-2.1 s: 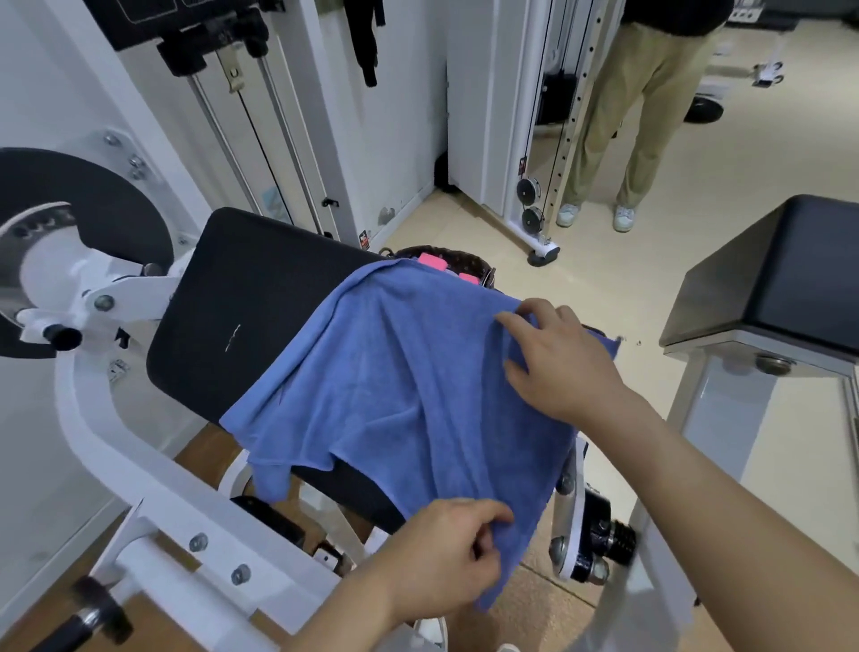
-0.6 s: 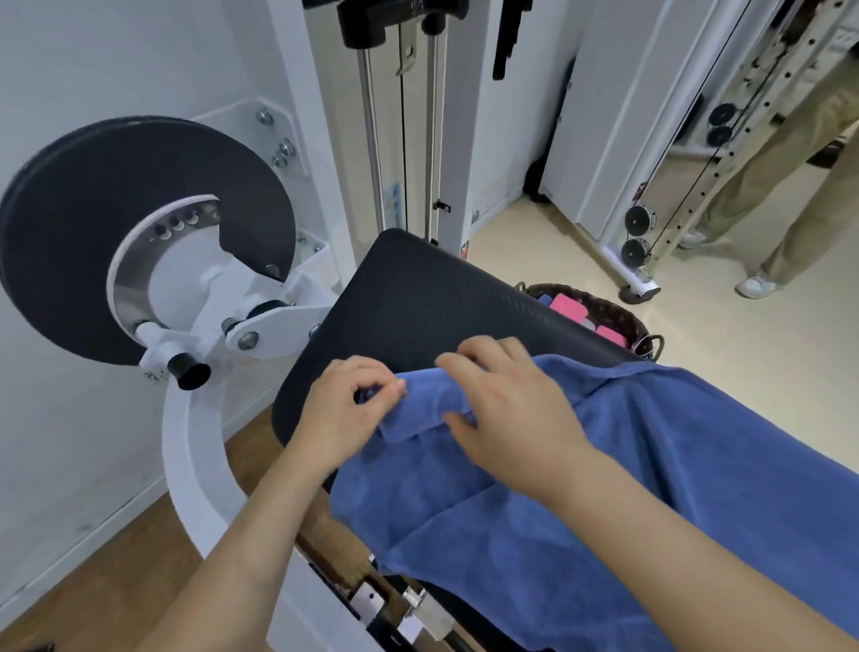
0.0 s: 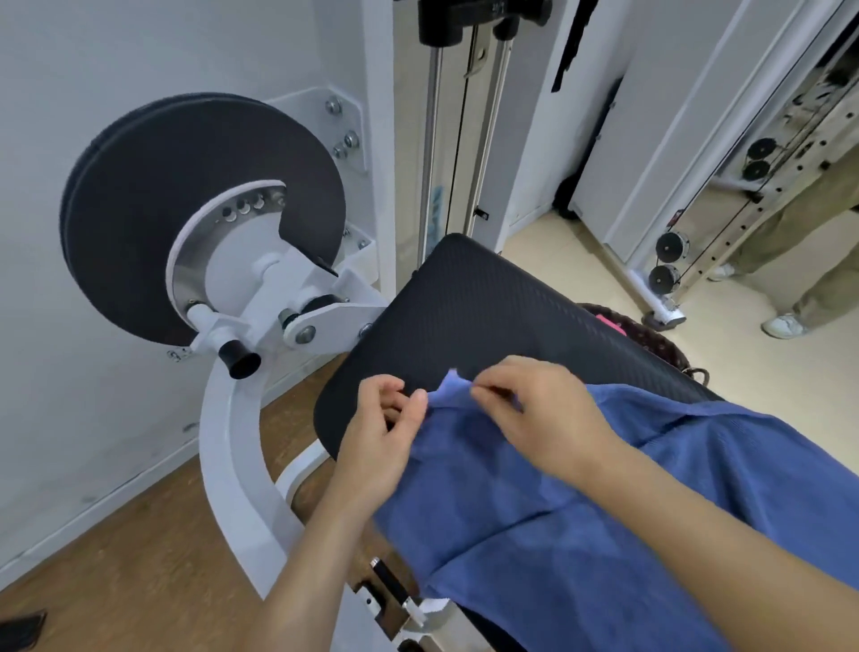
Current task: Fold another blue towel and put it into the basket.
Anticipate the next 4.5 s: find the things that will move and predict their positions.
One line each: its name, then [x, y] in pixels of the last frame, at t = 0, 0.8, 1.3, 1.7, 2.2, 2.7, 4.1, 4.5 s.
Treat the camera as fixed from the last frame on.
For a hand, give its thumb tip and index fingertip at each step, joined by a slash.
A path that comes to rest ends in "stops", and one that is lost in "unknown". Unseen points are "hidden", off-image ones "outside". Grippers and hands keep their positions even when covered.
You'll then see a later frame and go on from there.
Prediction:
blue towel with YOGA FITNESS logo: [604, 531] [522, 451] [567, 461] [602, 511] [642, 582] [775, 651] [690, 597] [550, 509]
left hand: [427, 398]/[411, 389] [304, 395]/[301, 390] [560, 473]/[539, 381] [611, 537]/[623, 477] outside outside outside [383, 554]/[403, 558]
right hand: [482, 385]/[490, 410] [488, 232]/[486, 235] [512, 266]/[501, 223] outside outside outside outside [639, 302]/[624, 309]

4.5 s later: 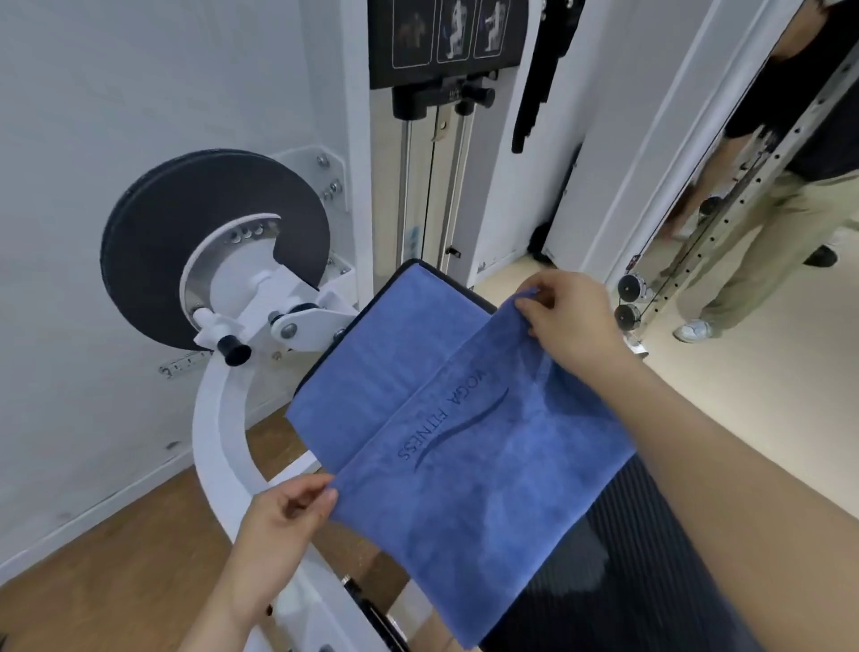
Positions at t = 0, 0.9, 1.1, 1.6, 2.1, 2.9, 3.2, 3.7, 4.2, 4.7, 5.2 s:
blue towel with YOGA FITNESS logo: [463, 450] [419, 410] [420, 409] [397, 416] [486, 547] [530, 508] [533, 474] [537, 480] [525, 470] stops
left hand: [338, 493]/[352, 489] [294, 415]/[284, 396] [293, 408]/[292, 401] [242, 414]/[233, 412] [149, 403]/[184, 380] [473, 319]/[474, 325] [487, 302]/[489, 304] [440, 357]/[447, 355] [372, 467]/[358, 472] [364, 458]/[356, 463] [349, 510]/[375, 485]
right hand: [528, 300]/[517, 305] [415, 269]/[407, 263] [417, 271]/[410, 269] [464, 269]/[448, 259] [790, 446]/[794, 461] [735, 479]/[714, 479] [727, 445]/[707, 444] [658, 524]/[654, 507] outside outside/[527, 643] outside

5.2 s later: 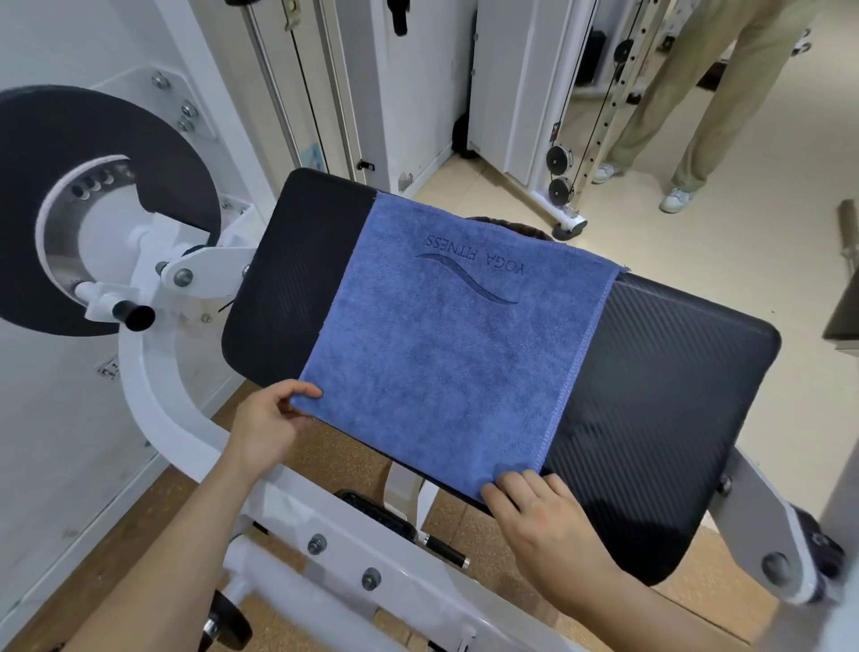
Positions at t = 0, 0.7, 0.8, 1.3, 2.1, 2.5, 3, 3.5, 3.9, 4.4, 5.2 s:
blue towel with YOGA FITNESS logo: [454, 343] [465, 315] [463, 307] [475, 289] [477, 293] [441, 207] [417, 307] [436, 337] [448, 338] [443, 341] [453, 331]
left hand: [308, 427]/[324, 397] [307, 297]/[317, 286] [332, 254]/[340, 246] [384, 199]/[385, 195] [389, 213]/[395, 203] [291, 189]/[312, 153] [388, 451]/[397, 407] [467, 487]/[469, 435] [446, 398]/[416, 352] [452, 471]/[454, 420] [401, 454]/[400, 421]
right hand: [521, 511]/[493, 491] [560, 377]/[550, 371] [586, 324]/[572, 316] [611, 258]/[594, 252] [594, 275]/[598, 271] [566, 168]/[571, 150] [521, 244]/[510, 238] [516, 244]/[489, 239] [413, 332]/[403, 278] [439, 300]/[436, 254] [452, 449]/[435, 430]

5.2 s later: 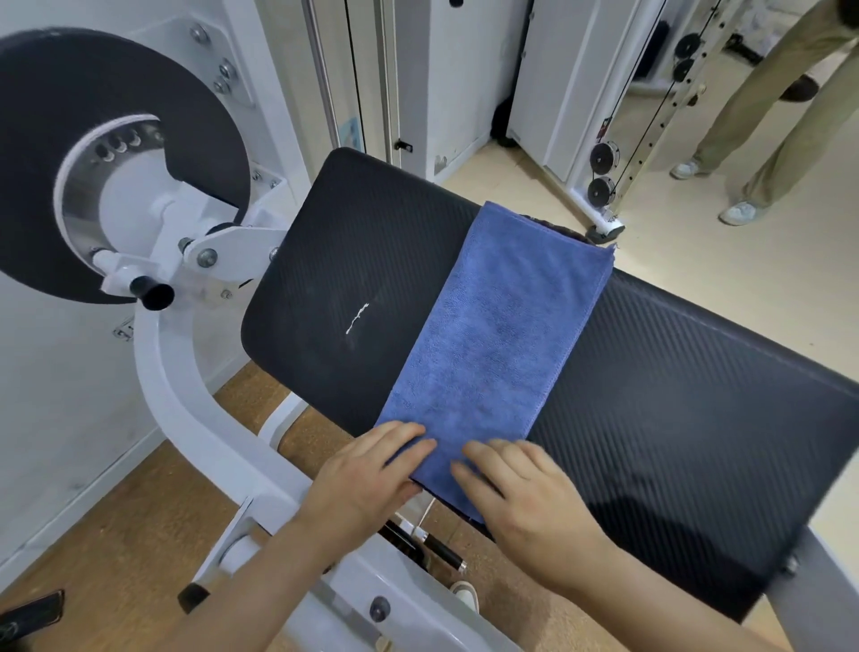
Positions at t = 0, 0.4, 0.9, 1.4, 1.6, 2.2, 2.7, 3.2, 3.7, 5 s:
blue towel with YOGA FITNESS logo: [494, 350] [494, 347] [501, 366] [509, 411] [513, 400] [528, 402] [528, 387] [513, 390] [518, 389] [535, 489]
left hand: [423, 478]/[425, 440] [410, 453]/[419, 443] [403, 500]/[424, 488] [484, 389]/[491, 356] [487, 340]/[494, 306] [540, 373]/[531, 356] [539, 408]/[541, 348] [482, 472]/[505, 415] [466, 418]/[503, 406] [501, 473]/[492, 461]
right hand: [482, 485]/[465, 458] [467, 505]/[468, 466] [494, 542]/[497, 531] [557, 414]/[553, 423] [580, 372]/[574, 383] [580, 367]/[581, 362] [561, 408]/[555, 355] [533, 429]/[556, 365] [541, 477]/[531, 415] [591, 478]/[579, 460]

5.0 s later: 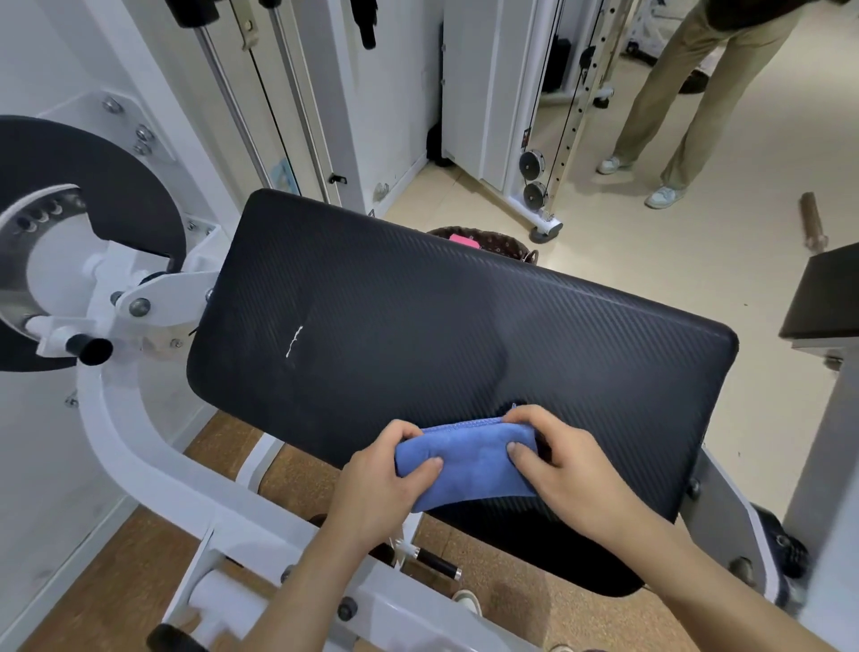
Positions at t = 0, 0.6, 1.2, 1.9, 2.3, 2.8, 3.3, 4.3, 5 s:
blue towel with YOGA FITNESS logo: [467, 462] [467, 454] [470, 439] [481, 511] [608, 565] outside outside outside [675, 183]
left hand: [437, 455]/[428, 446] [443, 465]/[452, 453] [430, 479]/[435, 426] [513, 492]/[500, 412] [657, 532]/[620, 438] outside outside outside [666, 195]/[657, 182]
right hand: [512, 443]/[500, 429] [510, 483]/[510, 451] [524, 464]/[496, 421] [489, 440]/[484, 426] [746, 383]/[641, 404] outside outside outside [682, 167]/[671, 163]

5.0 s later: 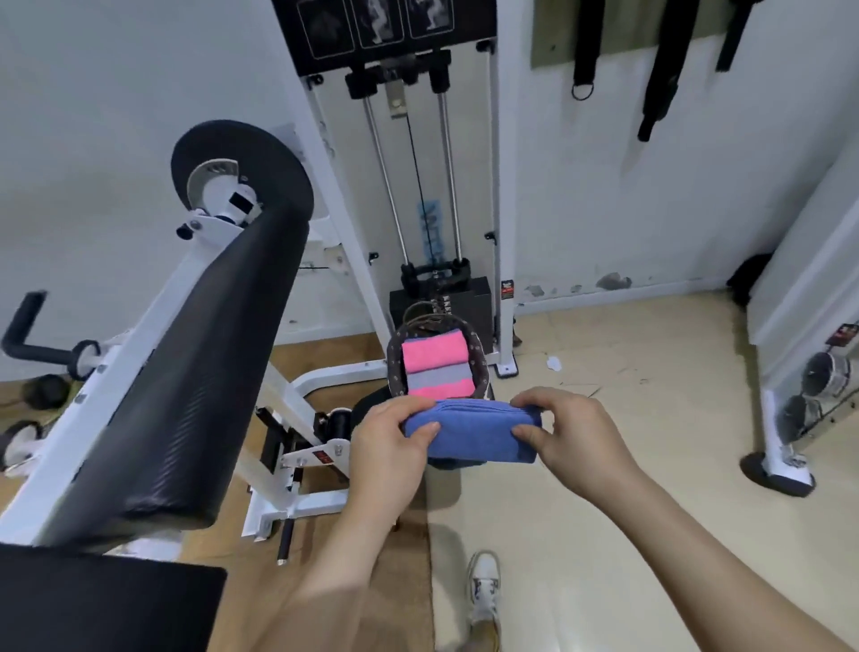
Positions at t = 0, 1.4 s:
blue towel with YOGA FITNESS logo: [472, 430] [444, 374]
left hand: [433, 425]/[435, 401] [440, 373]/[432, 354]
right hand: [518, 430]/[509, 410] [452, 363]/[451, 348]

